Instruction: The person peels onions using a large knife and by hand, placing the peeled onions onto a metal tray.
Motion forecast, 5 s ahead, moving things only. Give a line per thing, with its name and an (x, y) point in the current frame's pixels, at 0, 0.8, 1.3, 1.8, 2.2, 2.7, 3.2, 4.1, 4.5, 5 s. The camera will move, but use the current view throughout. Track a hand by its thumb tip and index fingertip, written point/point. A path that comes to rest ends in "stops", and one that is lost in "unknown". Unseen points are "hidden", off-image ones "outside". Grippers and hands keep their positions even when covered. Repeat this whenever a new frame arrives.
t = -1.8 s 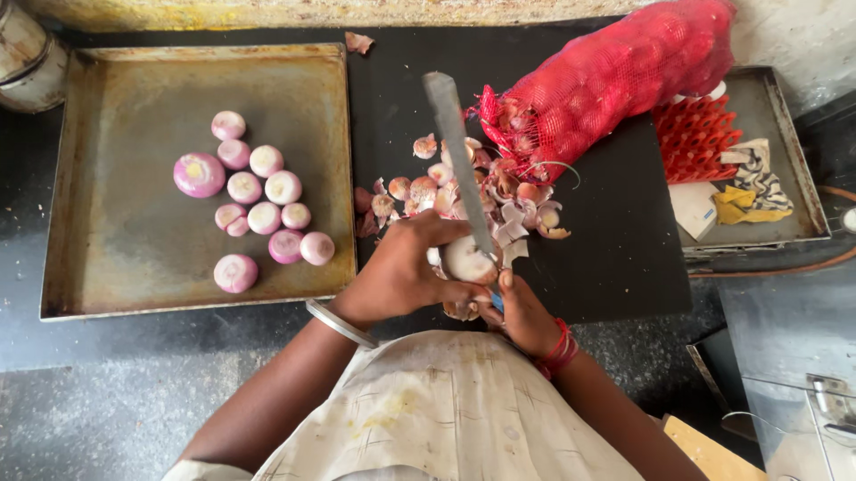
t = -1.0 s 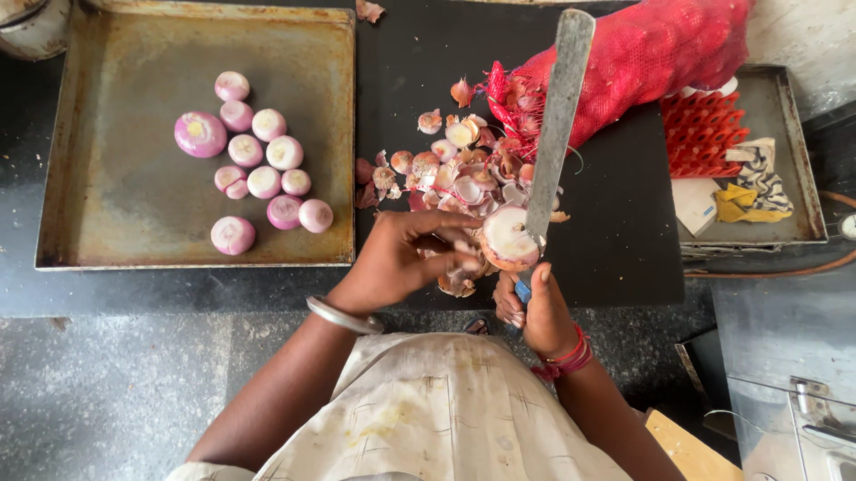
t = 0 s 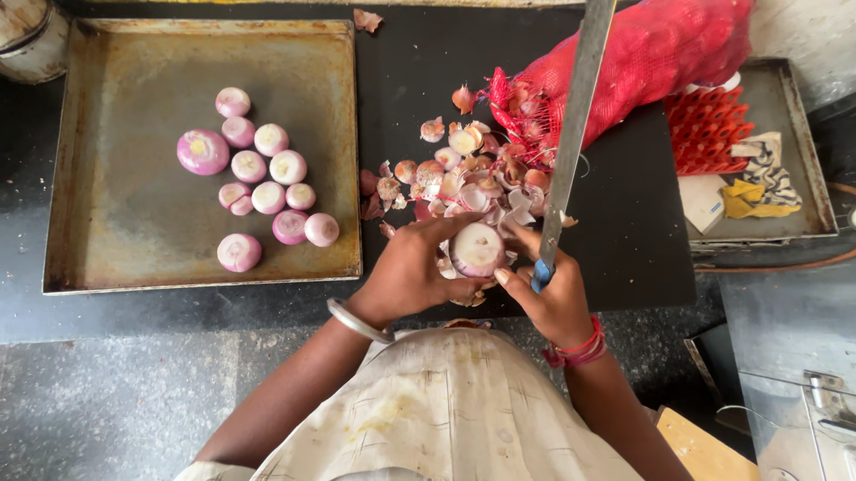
large knife with blue handle: (568, 150) (529, 261) (520, 137) (506, 131) (530, 246) (482, 159) (580, 154) (604, 151) (682, 186) (659, 179)
pale pink onion: (477, 250) (474, 262) (455, 238) (458, 244) (466, 248) (468, 247) (460, 257) (327, 61) stops
left hand: (478, 285)/(476, 215) (468, 295)/(480, 249) (476, 267)/(472, 216) (469, 275)/(460, 213) (475, 280)/(453, 202) (448, 238)/(456, 210) (448, 267)/(451, 215) (481, 215)/(490, 221) (548, 148)/(547, 142) (567, 166)/(559, 152)
right hand: (504, 275)/(509, 232) (507, 263)/(503, 252) (508, 257)/(499, 248) (486, 264)/(479, 216) (509, 248)/(497, 227) (498, 245)/(499, 229) (523, 224)/(551, 184) (541, 244)/(534, 229) (598, 275)/(592, 261) (586, 264)/(583, 252)

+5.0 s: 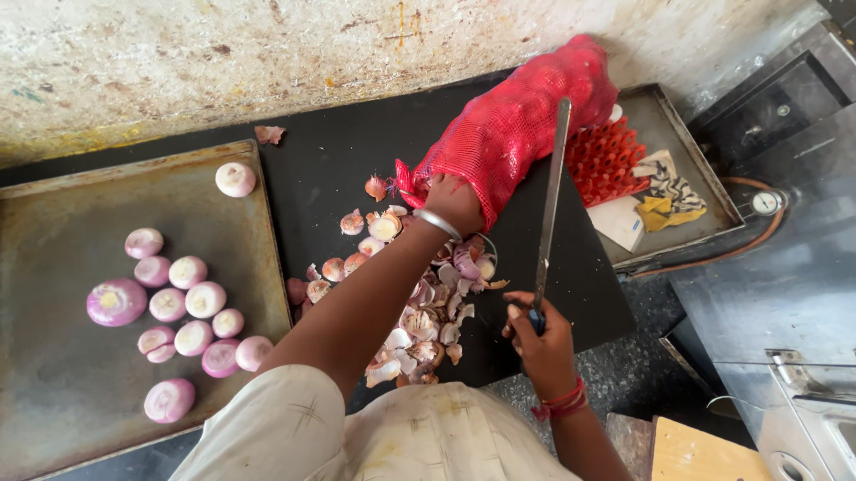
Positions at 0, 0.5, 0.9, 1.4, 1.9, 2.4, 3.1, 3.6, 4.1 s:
large knife with blue handle: (550, 218) (532, 221) (510, 227) (299, 352) (295, 340) (289, 340) (283, 336) (303, 308) (379, 234)
reddish purple onion: hidden hidden (407, 259) (344, 326) (344, 316) (364, 316) (347, 315) (359, 320) (350, 319)
left hand: (479, 217)/(469, 206) (487, 229)/(482, 224) (410, 281)/(400, 249) (308, 308)/(358, 333) (319, 311)/(341, 302) (345, 305)/(354, 297) (337, 307)/(354, 311) (322, 310)/(351, 303) (319, 304)/(355, 307)
right hand: (510, 311)/(506, 300) (498, 314)/(491, 302) (491, 328)/(486, 321) (376, 370)/(400, 362) (370, 363)/(400, 358) (366, 360)/(398, 353) (365, 353)/(407, 341) (381, 336)/(415, 328) (437, 288)/(449, 329)

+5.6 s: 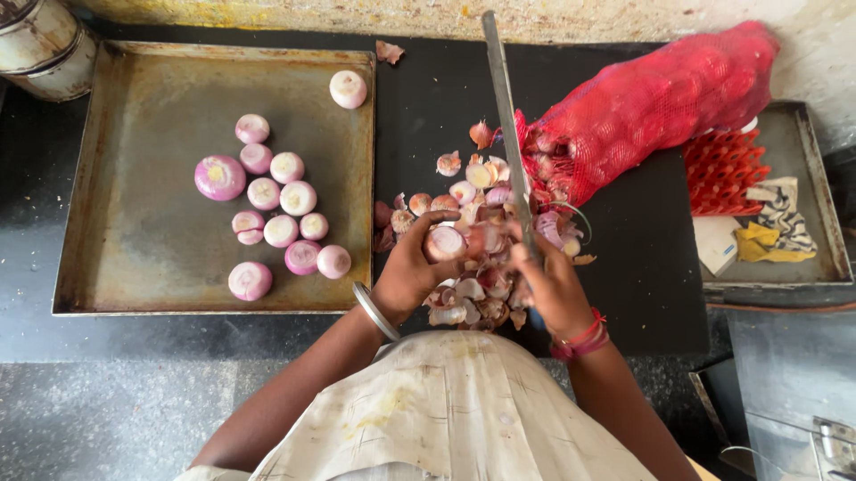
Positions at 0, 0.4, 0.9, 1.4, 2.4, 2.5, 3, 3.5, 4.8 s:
large knife with blue handle: (516, 171) (513, 165) (473, 183) (392, 247) (380, 245) (376, 241) (376, 240) (462, 175) (580, 155)
reddish purple onion: (445, 244) (423, 240) (415, 232) (428, 232) (429, 230) (432, 232) (429, 242) (403, 233) (465, 258)
left hand: (463, 269)/(460, 221) (436, 232)/(440, 233) (410, 217)/(431, 228) (404, 219)/(428, 224) (415, 224)/(434, 223) (422, 226)/(432, 214) (413, 241)/(434, 238) (377, 206)/(411, 217) (470, 290)/(468, 225)
right hand: (509, 251)/(505, 231) (498, 264)/(517, 200) (496, 268)/(515, 191) (462, 291)/(484, 293) (456, 279)/(484, 283) (455, 277)/(484, 281) (452, 277)/(487, 274) (515, 245)/(521, 285) (502, 278)/(499, 229)

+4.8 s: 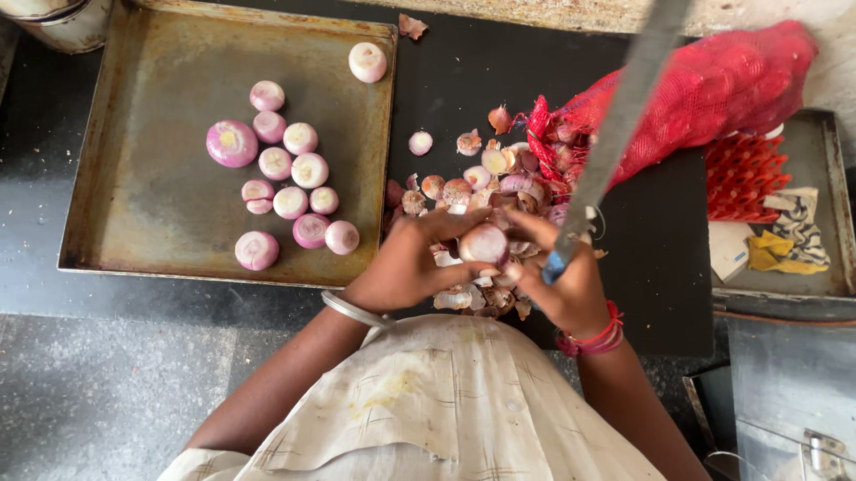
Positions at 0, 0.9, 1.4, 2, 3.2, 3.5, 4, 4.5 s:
large knife with blue handle: (609, 150) (519, 152) (534, 245) (476, 158) (518, 159) (548, 157) (453, 168) (475, 165)
reddish purple onion: (483, 246) (475, 249) (472, 254) (470, 254) (478, 250) (458, 275) (463, 279) (465, 283)
left hand: (486, 278)/(489, 213) (482, 281)/(491, 215) (468, 269)/(491, 227) (482, 281)/(472, 176) (489, 277)/(490, 203) (475, 246)/(489, 210) (457, 223)/(493, 234) (475, 244)/(491, 229)
right hand: (517, 269)/(518, 219) (503, 266)/(497, 235) (507, 250)/(499, 247) (493, 272)/(489, 231) (491, 273)/(494, 235) (502, 265)/(485, 253) (470, 304)/(483, 255) (475, 307)/(481, 260)

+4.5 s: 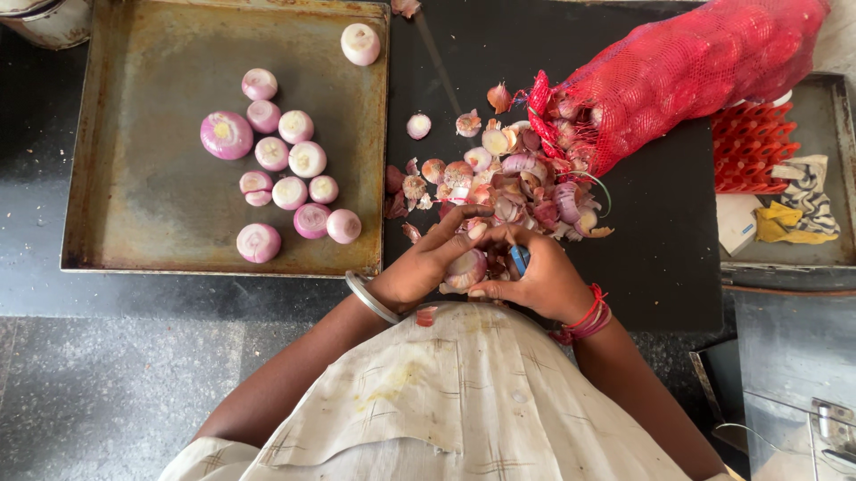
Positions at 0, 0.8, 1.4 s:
large knife with blue handle: (472, 147) (564, 149) (599, 145)
reddish purple onion: (465, 269) (458, 231) (493, 233)
left hand: (474, 229)/(490, 213) (463, 259)/(464, 195) (481, 256)/(480, 216)
right hand: (475, 293)/(481, 245) (506, 253)/(516, 247) (522, 232)/(526, 223)

